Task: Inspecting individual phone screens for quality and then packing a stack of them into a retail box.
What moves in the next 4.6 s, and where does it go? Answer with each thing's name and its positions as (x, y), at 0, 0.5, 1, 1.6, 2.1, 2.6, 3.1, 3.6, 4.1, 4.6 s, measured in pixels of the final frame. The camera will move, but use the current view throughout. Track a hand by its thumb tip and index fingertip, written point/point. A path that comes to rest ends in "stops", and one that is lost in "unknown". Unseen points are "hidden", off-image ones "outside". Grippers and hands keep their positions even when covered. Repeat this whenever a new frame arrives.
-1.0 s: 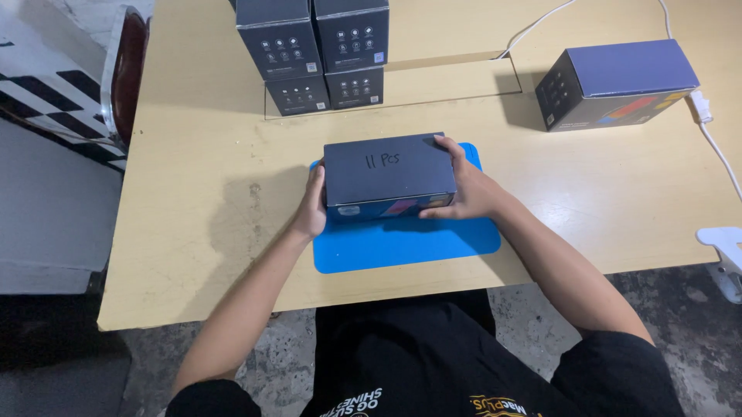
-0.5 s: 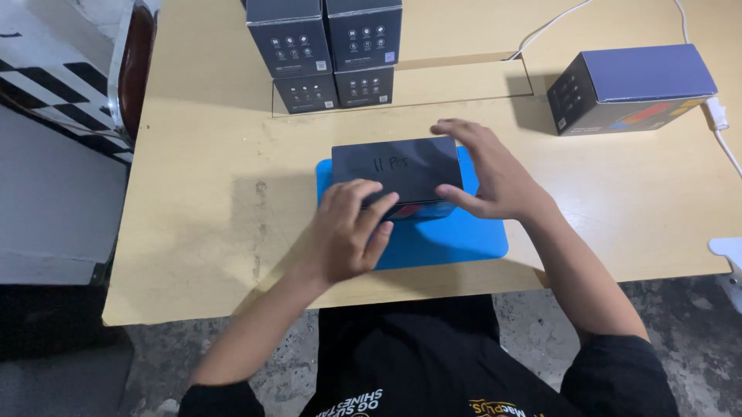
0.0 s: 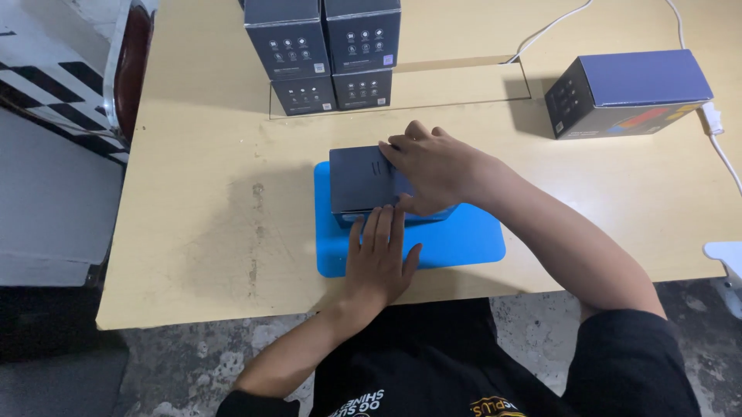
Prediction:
left hand: (420, 247)/(401, 209) (428, 254)/(403, 220) (428, 249)/(405, 218) (423, 248)/(405, 209) (392, 226)/(378, 188) (349, 196)/(320, 189) (341, 190)/(329, 192) (342, 182)/(319, 175) (370, 164)/(363, 140) (363, 165)/(349, 153)
right hand: (402, 201)/(388, 151) (404, 212)/(387, 148) (406, 211)/(400, 155) (413, 100)/(407, 56) (404, 123)/(418, 78) (406, 152)/(411, 115) (480, 155)/(465, 108) (459, 164)/(460, 118) (430, 181)/(420, 133) (389, 233)/(376, 139)

